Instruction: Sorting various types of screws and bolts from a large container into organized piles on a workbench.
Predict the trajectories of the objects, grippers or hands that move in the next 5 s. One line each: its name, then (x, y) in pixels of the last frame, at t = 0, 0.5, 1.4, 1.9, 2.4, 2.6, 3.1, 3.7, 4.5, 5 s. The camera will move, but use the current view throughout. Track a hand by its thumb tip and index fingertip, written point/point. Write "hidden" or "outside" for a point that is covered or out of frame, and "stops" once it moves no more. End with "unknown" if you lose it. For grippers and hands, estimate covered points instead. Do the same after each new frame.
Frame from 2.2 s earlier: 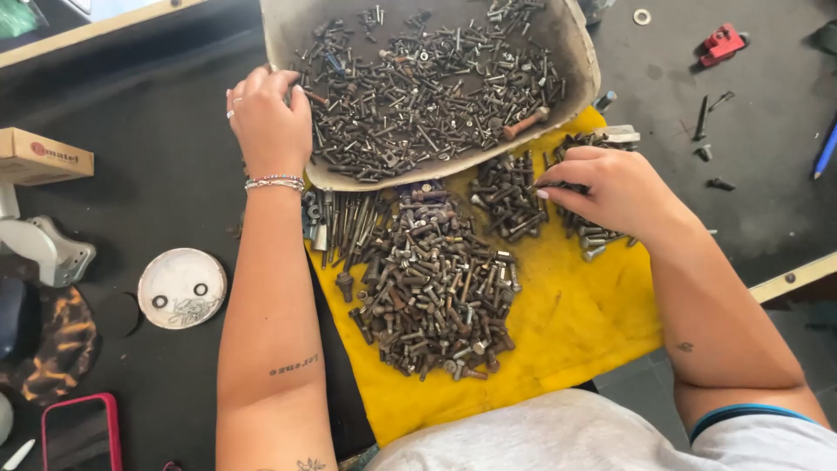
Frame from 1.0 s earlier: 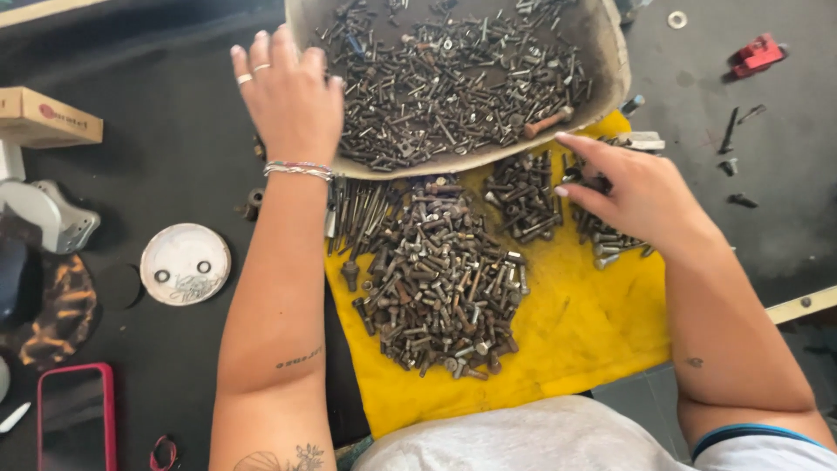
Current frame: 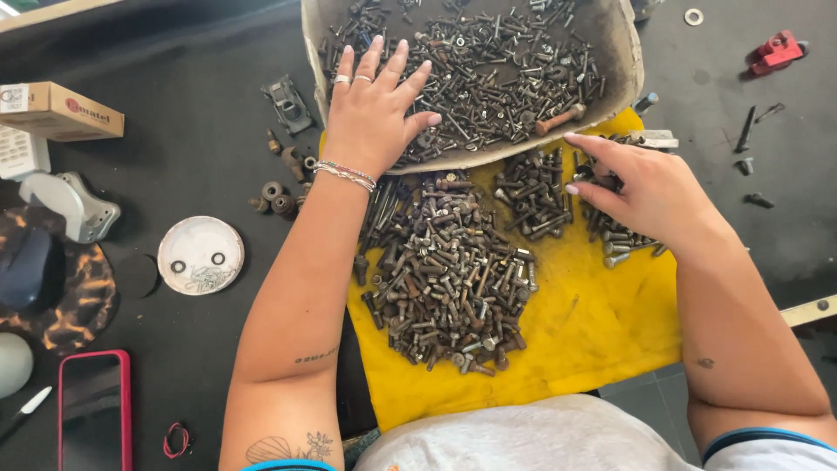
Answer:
left hand: (439, 114)/(428, 63) (370, 89)/(359, 40) (365, 92)/(363, 59) (358, 85)/(366, 54) (356, 87)/(363, 56) (355, 85)/(361, 43) (356, 86)/(360, 46) (355, 88)/(360, 50) (361, 92)/(361, 52) (376, 73)/(355, 40)
right hand: (576, 190)/(569, 134) (592, 166)/(581, 117) (606, 157)/(595, 147) (590, 154)/(565, 141) (502, 99)/(491, 92) (513, 93)/(514, 83) (479, 125)/(475, 112) (484, 116)/(485, 99) (504, 97)/(506, 82) (447, 96)/(444, 78)

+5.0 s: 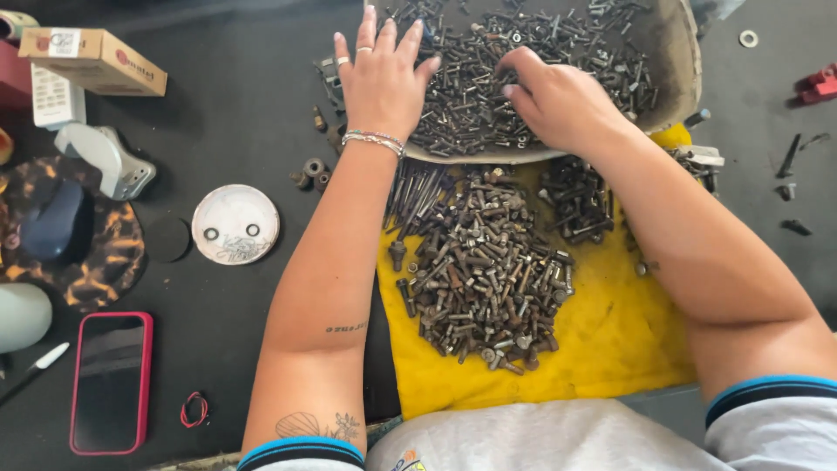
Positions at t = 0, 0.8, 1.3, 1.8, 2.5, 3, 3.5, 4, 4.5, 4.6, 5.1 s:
long silver screw: hidden hidden hidden hidden hidden hidden hidden hidden (657, 55) (698, 41) (740, 30)
right hand: (512, 87)/(508, 69) (531, 103)/(528, 77) (557, 87)/(561, 64) (636, 82)/(640, 56) (603, 102)/(600, 89) (609, 86)/(607, 69) (605, 108)/(598, 99) (654, 85)/(665, 68) (697, 56)/(686, 43) (726, 37)/(773, 90) (810, 29)/(795, 21)

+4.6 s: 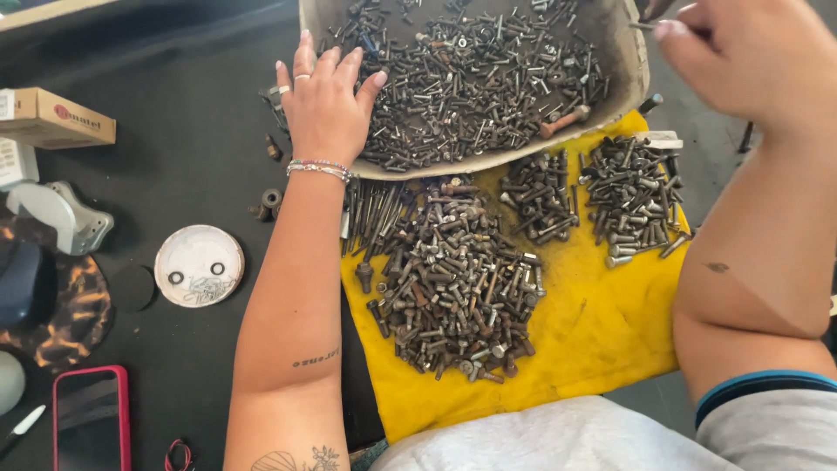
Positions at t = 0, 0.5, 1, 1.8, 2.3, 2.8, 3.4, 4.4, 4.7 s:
long silver screw: (643, 26) (672, 16) (625, 48) (515, 85) (501, 70) (512, 100) (526, 138) (740, 249) (740, 249)
right hand: (662, 24)/(715, 72) (736, 12)/(722, 5) (669, 42)/(658, 18) (513, 94)/(510, 74) (501, 77)/(493, 68) (469, 85)/(477, 75) (508, 125)/(504, 140) (455, 60)/(457, 51) (492, 50)/(495, 43)

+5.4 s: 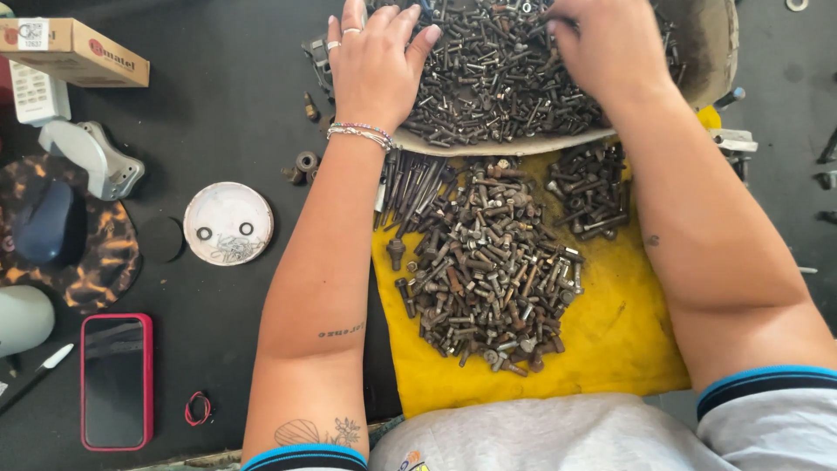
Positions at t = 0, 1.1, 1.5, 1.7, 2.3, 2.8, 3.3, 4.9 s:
right hand: (554, 21)/(550, 16) (568, 18)/(563, 13) (557, 23)/(552, 15) (580, 10)/(577, 8) (556, 17)/(551, 10) (569, 5)/(552, 5) (511, 33)/(542, 27) (550, 254)/(543, 236)

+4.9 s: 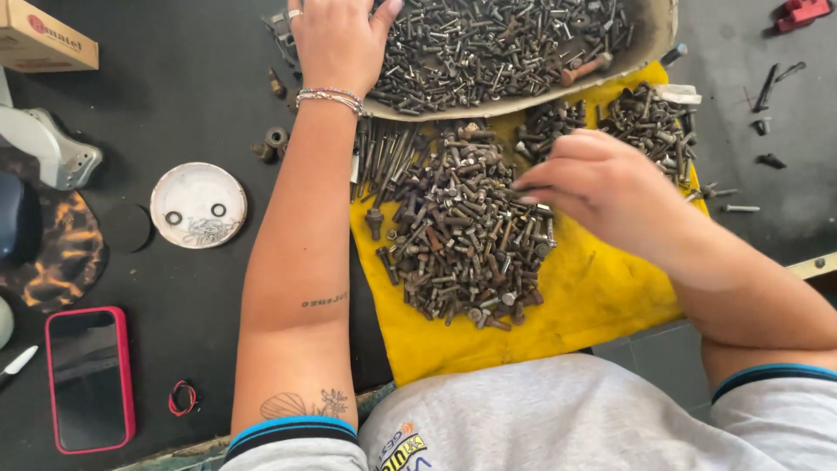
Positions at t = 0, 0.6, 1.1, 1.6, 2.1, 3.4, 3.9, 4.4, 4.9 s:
short dark bolt: hidden hidden hidden hidden hidden (483, 16) (470, 41) (474, 46) (425, 47)
right hand: (528, 199)/(519, 183) (497, 170)/(491, 153) outside (502, 5)/(504, 1) outside (489, 20)/(485, 13) (477, 50)/(473, 42) (480, 51)/(479, 39) (421, 57)/(436, 51)

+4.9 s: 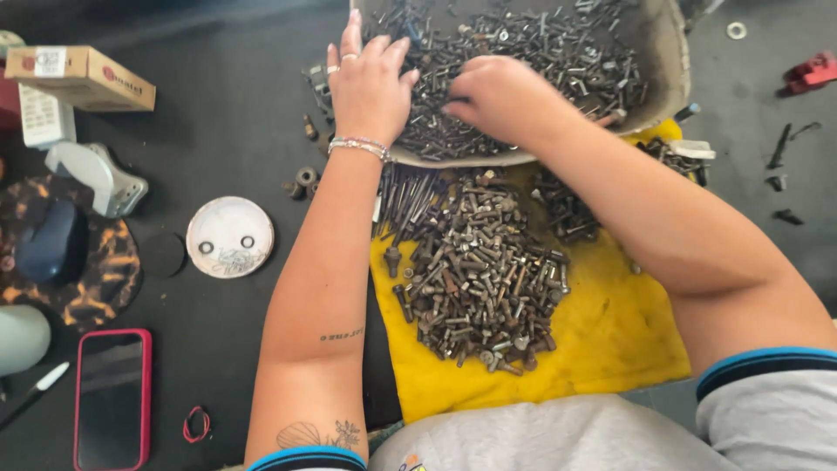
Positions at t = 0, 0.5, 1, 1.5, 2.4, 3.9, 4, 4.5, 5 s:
short dark bolt: (449, 101) (463, 109) (483, 119) (536, 238) (519, 240) hidden hidden hidden hidden
left hand: (415, 70)/(407, 41) (412, 71)/(411, 41) (408, 68)/(408, 43) (410, 73)/(406, 45) (411, 72)/(408, 45) (487, 30)/outside (560, 94)/(562, 13) (584, 265)/(625, 196) (557, 272)/(579, 240)
right hand: (445, 110)/(459, 105) (447, 100)/(447, 104) (479, 122)/(491, 116) (540, 244)/(536, 235) (525, 250)/(520, 235) (594, 176)/(592, 170) (599, 177)/(598, 172) (582, 236)/(592, 205) (782, 349)/(781, 320)

